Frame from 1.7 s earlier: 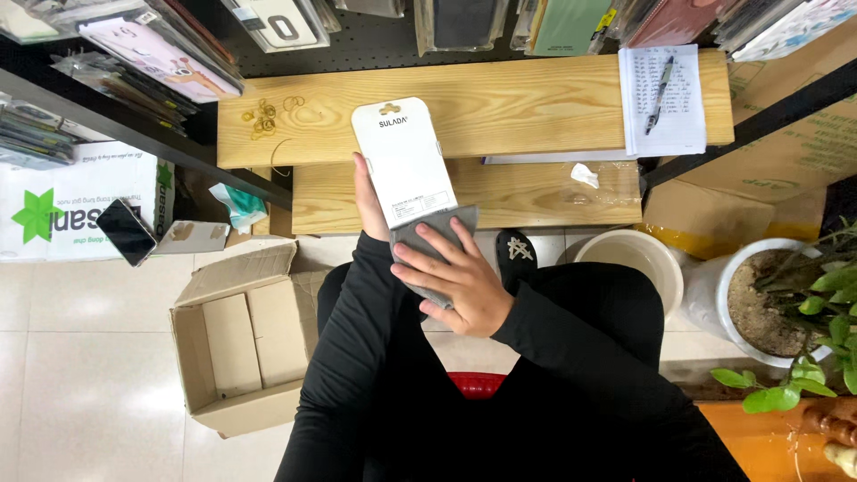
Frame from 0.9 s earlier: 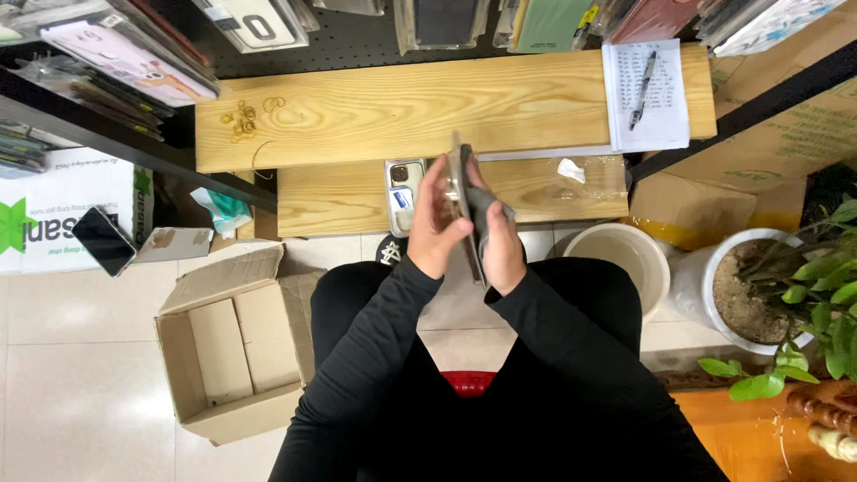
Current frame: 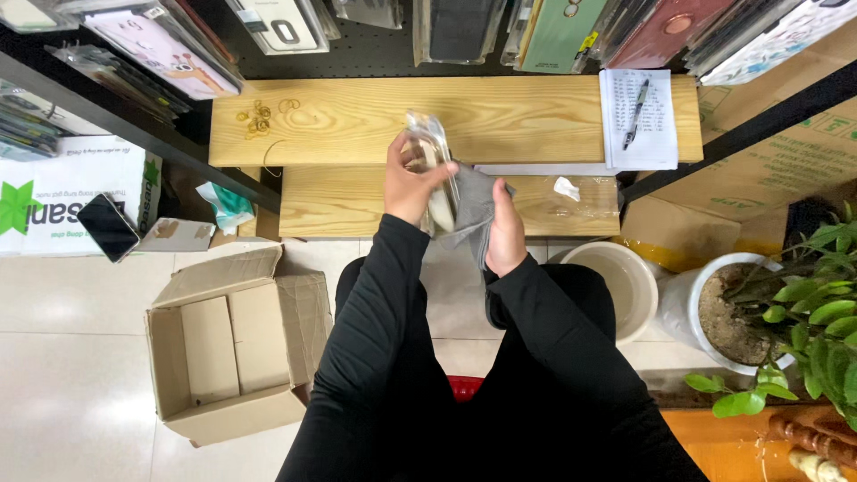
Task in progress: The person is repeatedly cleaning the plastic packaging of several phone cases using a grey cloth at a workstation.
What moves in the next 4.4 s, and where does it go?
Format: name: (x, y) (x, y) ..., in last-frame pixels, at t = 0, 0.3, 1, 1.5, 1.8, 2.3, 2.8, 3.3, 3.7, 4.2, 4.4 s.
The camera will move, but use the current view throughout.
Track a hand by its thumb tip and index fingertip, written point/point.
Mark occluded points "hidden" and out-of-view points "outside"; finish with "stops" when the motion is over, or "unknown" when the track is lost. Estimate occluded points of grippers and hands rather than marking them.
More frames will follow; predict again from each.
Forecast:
grey cleaning cloth: (471, 208) (464, 239) (434, 252) (471, 236) (472, 235) (467, 238) (475, 208) (464, 202) (480, 194) (460, 197) (460, 193)
phone case in clear plastic packaging: (433, 174) (404, 160) (406, 147) (426, 142) (424, 134) (430, 142) (448, 138) (442, 123) stops
left hand: (461, 173)/(404, 131) (390, 127)/(378, 130) (364, 119)/(428, 115) (399, 143)/(389, 115) (397, 154)/(378, 111) (402, 150)/(379, 118) (446, 148)/(419, 133) (445, 161)/(419, 138) (460, 177)/(455, 174) (430, 162)/(428, 168) (419, 159)/(417, 166)
right hand: (504, 185)/(484, 170) (470, 200)/(477, 213) (444, 261)/(414, 251) (501, 188)/(491, 189) (509, 194)/(478, 189) (497, 200)/(469, 199) (503, 168)/(495, 179) (492, 168)/(484, 170) (512, 160)/(490, 154) (482, 191)/(473, 187) (493, 189)/(476, 186)

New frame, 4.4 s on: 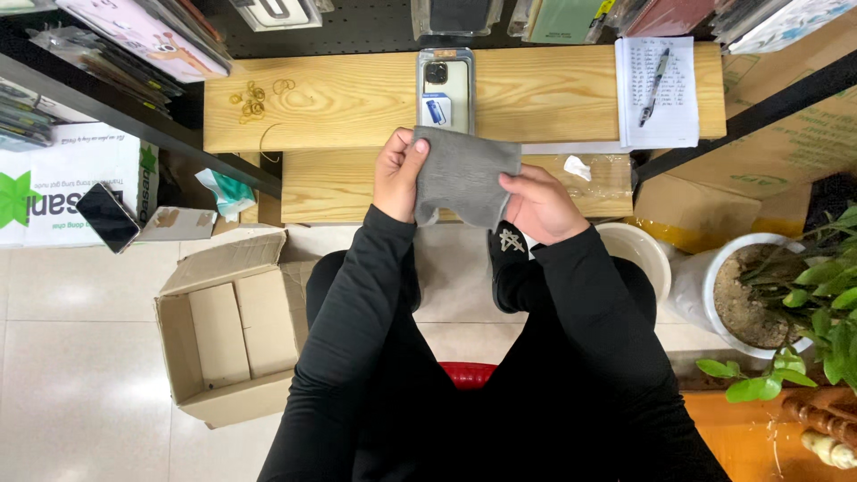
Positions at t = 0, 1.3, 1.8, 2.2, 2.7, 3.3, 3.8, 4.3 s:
grey cleaning cloth: (465, 175) (530, 153) (567, 144) (528, 138) (518, 123) (497, 163) (425, 231) (490, 152)
gold-trimmed phone case in clear plastic packaging: hidden (422, 172) (512, 170) (479, 156) (471, 176) (474, 208) (395, 136) (467, 176)
left hand: (421, 140)/(419, 147) (445, 207)/(402, 175) (536, 238)/(449, 168) (456, 170)/(457, 148) (444, 171)/(446, 144) (460, 188)/(491, 177) (346, 143)/(412, 124) (458, 177)/(477, 141)
right hand: (501, 171)/(482, 168) (553, 126)/(545, 127) (590, 132)/(580, 131) (517, 143)/(509, 138) (517, 155)/(516, 127) (464, 211)/(474, 147) (413, 279)/(391, 239) (496, 196)/(497, 126)

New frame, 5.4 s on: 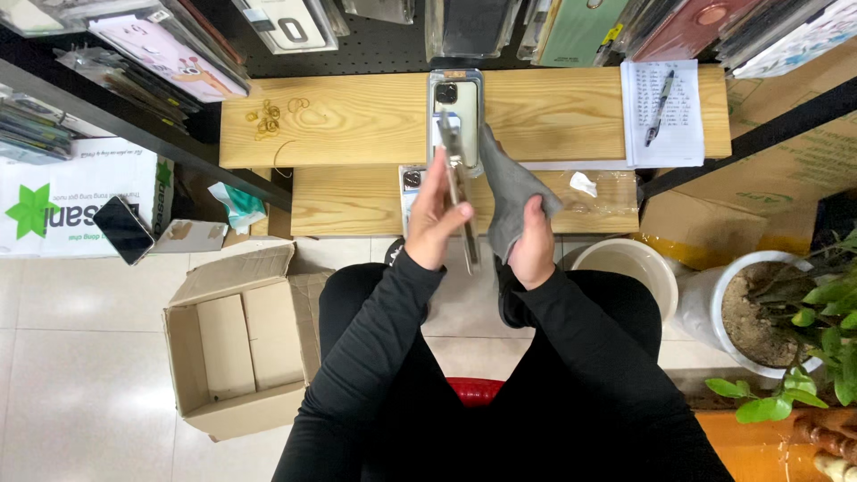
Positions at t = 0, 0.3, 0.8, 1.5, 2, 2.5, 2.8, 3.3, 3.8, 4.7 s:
grey cleaning cloth: (512, 195) (501, 194) (485, 207) (455, 230) (485, 236) (476, 187) (446, 232) (484, 238) (458, 239) (490, 228)
gold-trimmed phone case in clear plastic packaging: (457, 191) (471, 201) (451, 198) (433, 193) (395, 184) (471, 235) (434, 187) (385, 181) (398, 188) (394, 173)
left hand: (468, 197)/(434, 136) (498, 229)/(462, 152) (468, 188)/(442, 146) (425, 175)/(423, 161) (359, 152)/(383, 142) (457, 199)/(482, 182) (390, 172)/(452, 157) (331, 160)/(380, 140) (346, 163)/(411, 138) (347, 162)/(401, 131)
right hand: (532, 190)/(516, 161) (514, 209)/(496, 155) (493, 212)/(476, 170) (458, 250)/(445, 217) (507, 215)/(495, 203) (477, 226)/(467, 167) (438, 268)/(423, 224) (509, 238)/(501, 215) (461, 275)/(439, 243) (502, 225)/(476, 210)

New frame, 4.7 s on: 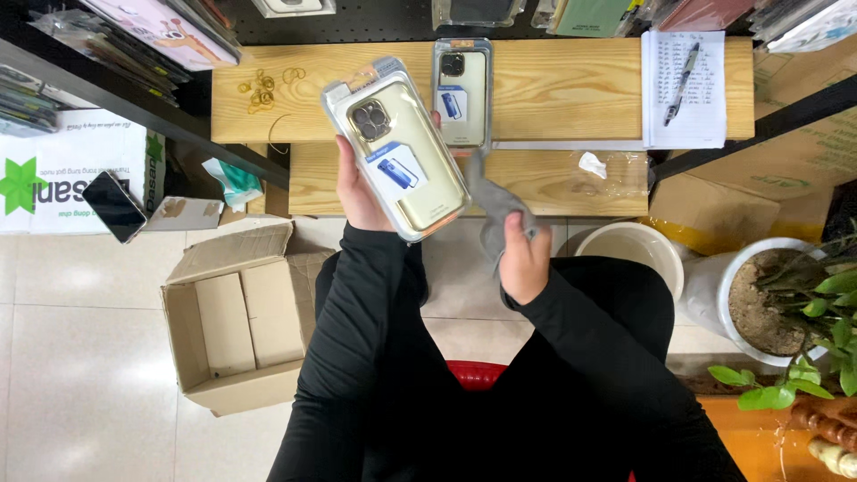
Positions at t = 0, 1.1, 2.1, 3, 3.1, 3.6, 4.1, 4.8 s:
grey cleaning cloth: (498, 212) (498, 167) (543, 171) (564, 176) (512, 170) (546, 186) (535, 168) (439, 240)
gold-trimmed phone case in clear plastic packaging: (396, 150) (470, 210) (447, 186) (472, 215) (477, 229) (469, 229) (476, 218) (412, 168)
left hand: (345, 138)/(404, 104) (439, 168)/(487, 162) (405, 150)/(451, 141) (445, 171)/(488, 169) (461, 183)/(495, 177) (442, 183)/(503, 190) (454, 178)/(483, 154) (360, 127)/(429, 132)
right hand: (511, 208)/(483, 192) (468, 220)/(462, 166) (585, 154)/(549, 138) (608, 147)/(596, 151) (581, 194)/(497, 170) (593, 181)/(507, 144) (572, 201)/(530, 133) (427, 285)/(407, 246)

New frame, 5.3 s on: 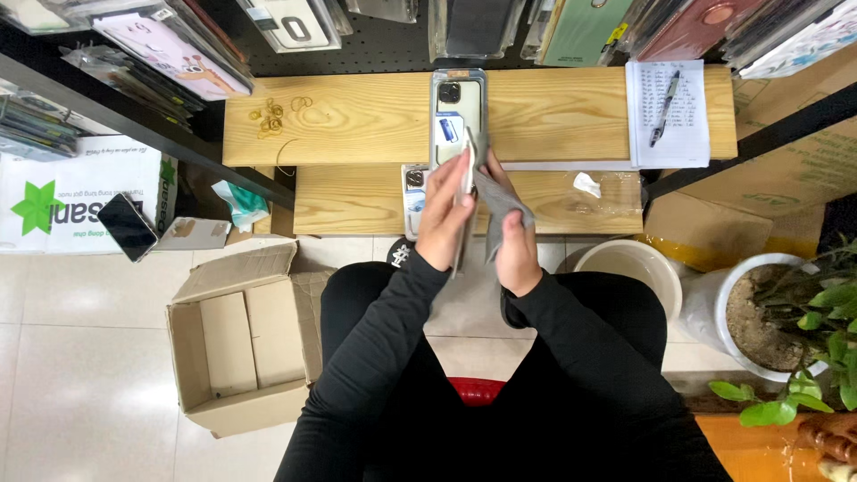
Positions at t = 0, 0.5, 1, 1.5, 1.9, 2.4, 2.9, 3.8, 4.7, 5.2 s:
grey cleaning cloth: (498, 204) (458, 229) (480, 245) (447, 257) (456, 254) (496, 236) (523, 195) (554, 208) (545, 217) (547, 201)
gold-trimmed phone case in clear plastic packaging: (466, 201) (432, 192) (380, 182) (418, 197) (408, 191) (396, 174) (474, 215) (478, 239) (486, 245) (479, 231)
left hand: (458, 192)/(457, 152) (426, 172)/(406, 135) (334, 158)/(372, 136) (369, 172)/(429, 153) (356, 166)/(428, 145) (340, 164)/(403, 132) (435, 183)/(476, 176) (449, 200)/(506, 203) (490, 223)/(507, 198) (459, 213)/(490, 192)
right hand: (526, 210)/(492, 162) (477, 234)/(456, 191) (498, 235)/(491, 241) (432, 305)/(411, 266) (452, 305)/(428, 275) (517, 224)/(496, 213) (531, 213)/(514, 167) (587, 208)/(522, 188) (576, 208)/(519, 192) (586, 172)/(563, 171)

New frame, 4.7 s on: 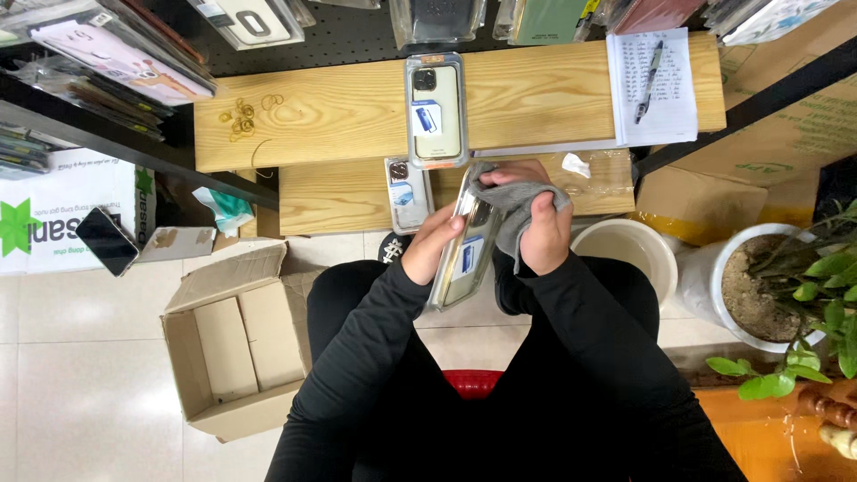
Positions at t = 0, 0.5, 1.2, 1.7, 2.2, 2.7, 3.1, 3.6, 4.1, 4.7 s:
grey cleaning cloth: (520, 208) (525, 189) (457, 214) (434, 262) (475, 200) (432, 254) (478, 215) (417, 230) (487, 196) (489, 211)
gold-trimmed phone case in clear plastic packaging: (465, 238) (456, 225) (449, 206) (355, 170) (445, 196) (387, 172) (426, 190) (403, 177) (407, 187) (454, 239)
left hand: (466, 216)/(484, 188) (434, 208)/(466, 184) (413, 179)/(457, 163) (310, 164)/(352, 129) (464, 204)/(426, 145) (365, 138)/(362, 119) (396, 160)/(429, 141) (358, 164)/(412, 146) (399, 173)/(391, 129) (484, 242)/(475, 184)
right hand: (549, 197)/(493, 183) (562, 157)/(541, 156) (449, 257)/(431, 200) (444, 260)/(418, 234) (490, 203)/(462, 161) (447, 261)/(415, 235) (508, 200)/(470, 161) (409, 268)/(402, 217) (505, 186)/(496, 177) (510, 213)/(473, 174)

